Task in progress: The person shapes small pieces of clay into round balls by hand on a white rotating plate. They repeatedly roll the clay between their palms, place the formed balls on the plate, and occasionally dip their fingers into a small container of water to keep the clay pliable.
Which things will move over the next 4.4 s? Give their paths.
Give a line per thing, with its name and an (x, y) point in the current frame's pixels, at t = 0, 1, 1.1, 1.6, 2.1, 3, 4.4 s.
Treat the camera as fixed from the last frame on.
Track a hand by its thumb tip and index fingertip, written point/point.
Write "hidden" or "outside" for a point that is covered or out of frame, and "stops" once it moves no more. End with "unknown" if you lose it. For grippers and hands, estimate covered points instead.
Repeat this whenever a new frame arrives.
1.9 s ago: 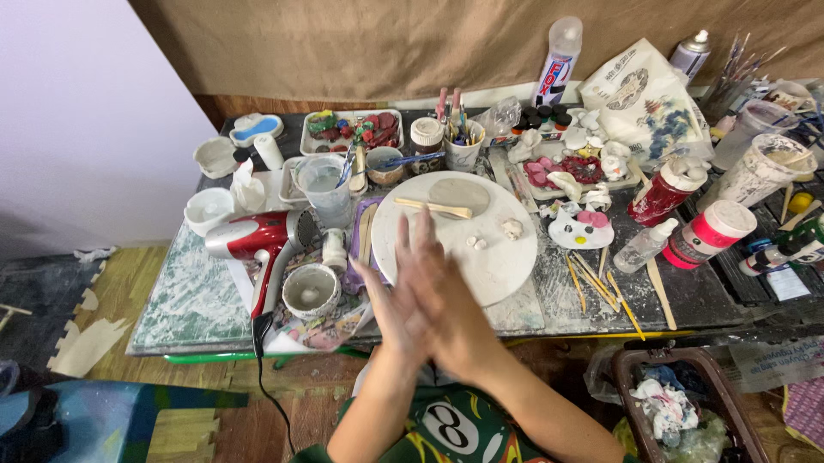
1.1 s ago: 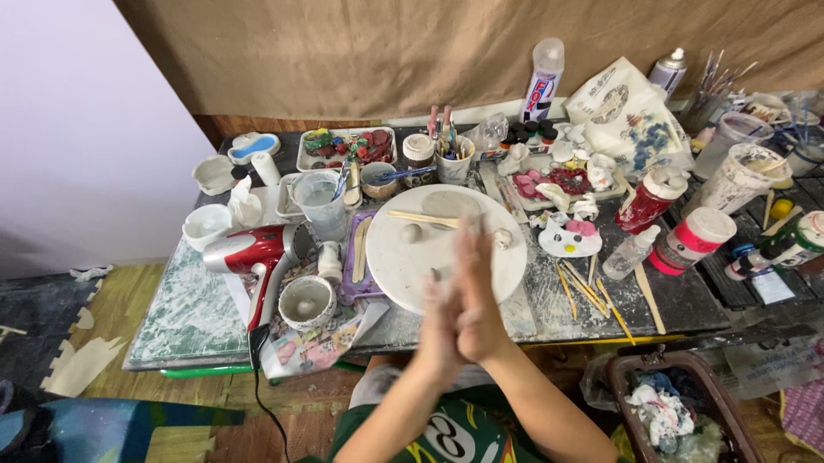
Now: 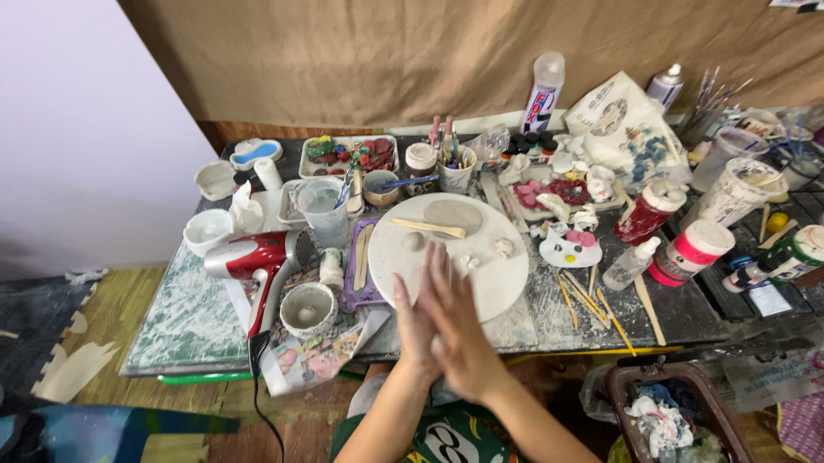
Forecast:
small gray clay ball: hidden (443, 322) (445, 321) hidden hidden (431, 322) (460, 319)
left hand: (394, 288)/(431, 253) (423, 278)/(440, 251) (419, 282)/(430, 251) (404, 292)/(448, 257) (390, 300)/(418, 247) (411, 283)/(439, 260) (431, 324)/(455, 285)
right hand: (434, 338)/(421, 274) (519, 279)/(502, 221) (469, 304)/(474, 239) (430, 336)/(433, 260) (438, 322)/(440, 272) (473, 308)/(477, 275) (472, 313)/(459, 244)

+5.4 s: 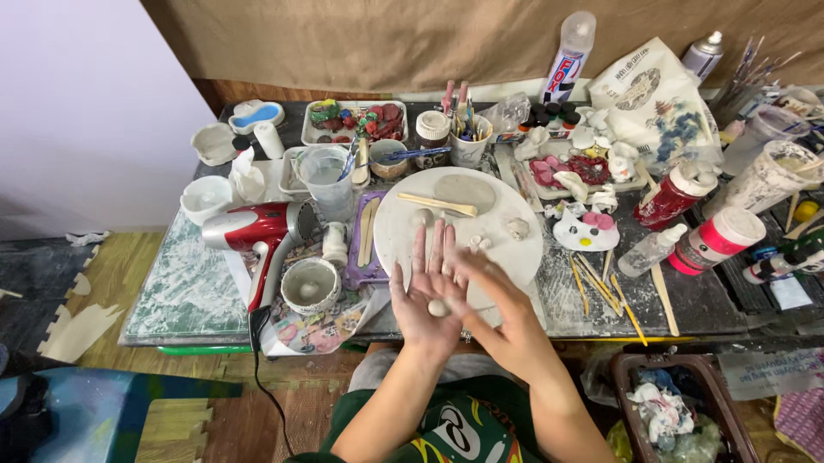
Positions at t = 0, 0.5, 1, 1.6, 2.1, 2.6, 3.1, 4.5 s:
small gray clay ball: (438, 307) (452, 303) (463, 266) (460, 267) (461, 270) (462, 276) (462, 275) hidden
left hand: (394, 262)/(424, 223) (392, 265)/(422, 234) (437, 287)/(436, 247) (444, 280)/(440, 248) (443, 281)/(440, 243) (444, 289)/(442, 246) (442, 292)/(442, 250) (459, 288)/(464, 278)
right hand: (456, 309)/(454, 264) (458, 314)/(454, 288) (459, 278)/(465, 251) (466, 281)/(464, 249) (467, 283)/(469, 251) (468, 287)/(472, 253) (471, 288)/(478, 253) (475, 286)/(475, 285)

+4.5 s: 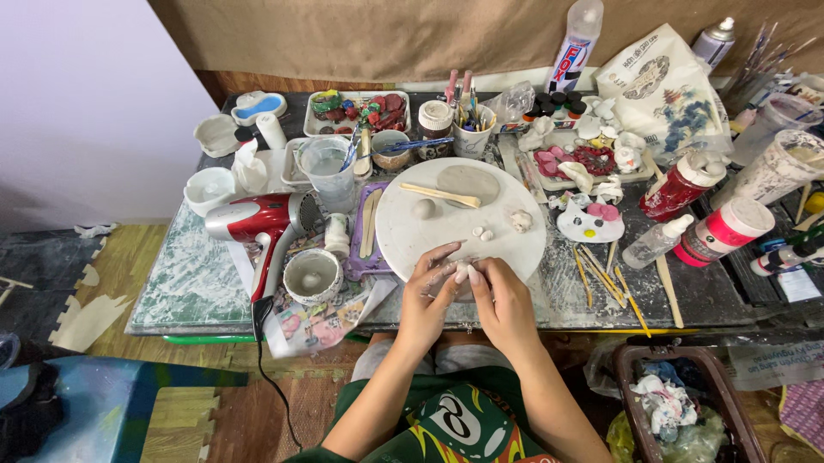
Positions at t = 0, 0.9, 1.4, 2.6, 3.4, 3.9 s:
left hand: (459, 275)/(464, 265) (465, 287)/(465, 270) (446, 265)/(442, 248) (459, 256)/(452, 232) (491, 281)/(485, 231) (459, 252)/(477, 220)
right hand: (475, 273)/(475, 272) (476, 278)/(475, 276) (535, 255)/(528, 253) (526, 227)/(537, 205) (495, 277)/(498, 257) (499, 299)/(478, 250)

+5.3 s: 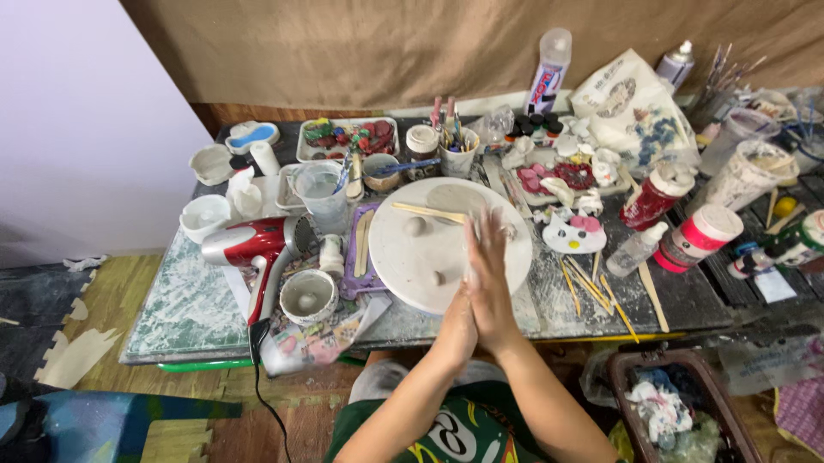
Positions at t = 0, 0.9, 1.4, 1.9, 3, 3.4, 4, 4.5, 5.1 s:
left hand: (458, 271)/(466, 245) (423, 283)/(433, 237) (390, 295)/(400, 231) (420, 267)/(433, 228) (415, 263)/(438, 236) (422, 270)/(441, 242) (410, 247)/(445, 230) (401, 246)/(439, 214) (435, 255)/(446, 222)
right hand: (464, 288)/(455, 233) (427, 278)/(433, 213) (403, 323)/(386, 259) (437, 293)/(422, 229) (423, 322)/(422, 266) (443, 275)/(450, 217) (437, 278)/(439, 219) (446, 290)/(443, 242) (428, 343)/(427, 269)

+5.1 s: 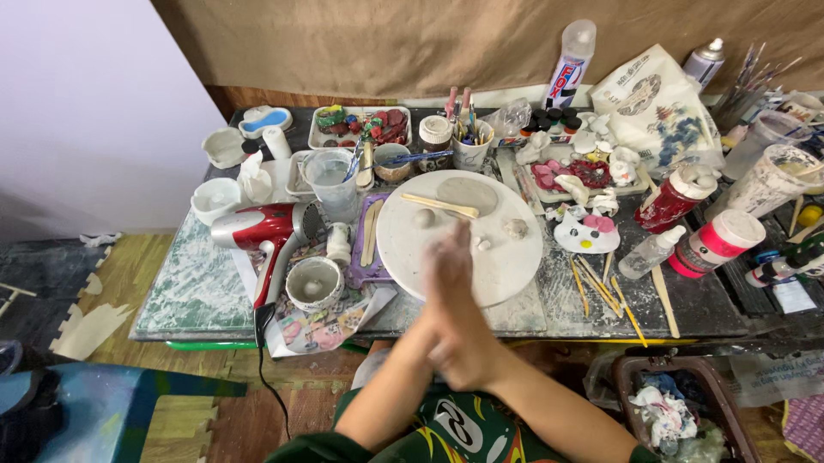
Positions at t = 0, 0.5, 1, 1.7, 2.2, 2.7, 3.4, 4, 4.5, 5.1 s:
small gray clay ball: hidden hidden (457, 287) (446, 293) (438, 297) (449, 297) (359, 310) (291, 319) (313, 316) (340, 312)
left hand: (446, 250)/(458, 216) (441, 261)/(471, 244) (430, 258)/(458, 233) (424, 276)/(423, 234) (412, 255)/(437, 226) (413, 258)/(447, 230) (403, 272)/(402, 237) (248, 302)/(252, 265) (273, 294)/(276, 259) (308, 287)/(311, 250)
right hand: (435, 339)/(438, 264) (451, 293)/(461, 221) (459, 285)/(453, 229) (451, 320)/(436, 253) (493, 274)/(483, 234) (452, 311)/(453, 284) (436, 291)/(441, 243) (334, 316)/(321, 282) (320, 355)/(307, 321) (368, 293)/(364, 247)

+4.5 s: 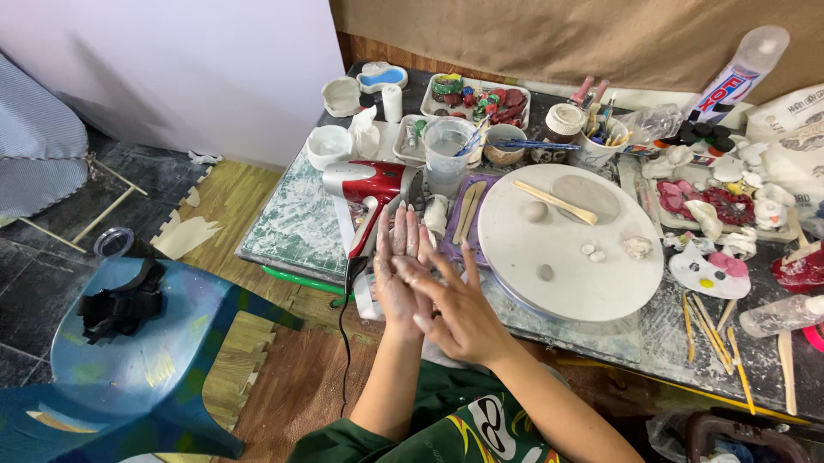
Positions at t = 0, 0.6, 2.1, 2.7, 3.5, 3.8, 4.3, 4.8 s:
small gray clay ball: (411, 277) (442, 282) hidden hidden hidden hidden hidden hidden
left hand: (377, 245)/(384, 211) (419, 249)/(426, 212) (511, 247)/(535, 210) (513, 253)/(563, 223) (574, 267)/(568, 221) (520, 233)/(545, 198) (522, 255)/(563, 239) (522, 236)/(567, 212)
right hand: (417, 318)/(412, 282) (492, 274)/(493, 224) (536, 336)/(548, 249) (567, 313)/(557, 274) (611, 348)/(598, 262) (561, 316)/(567, 281) (566, 309)/(559, 240) (569, 292)/(567, 251)

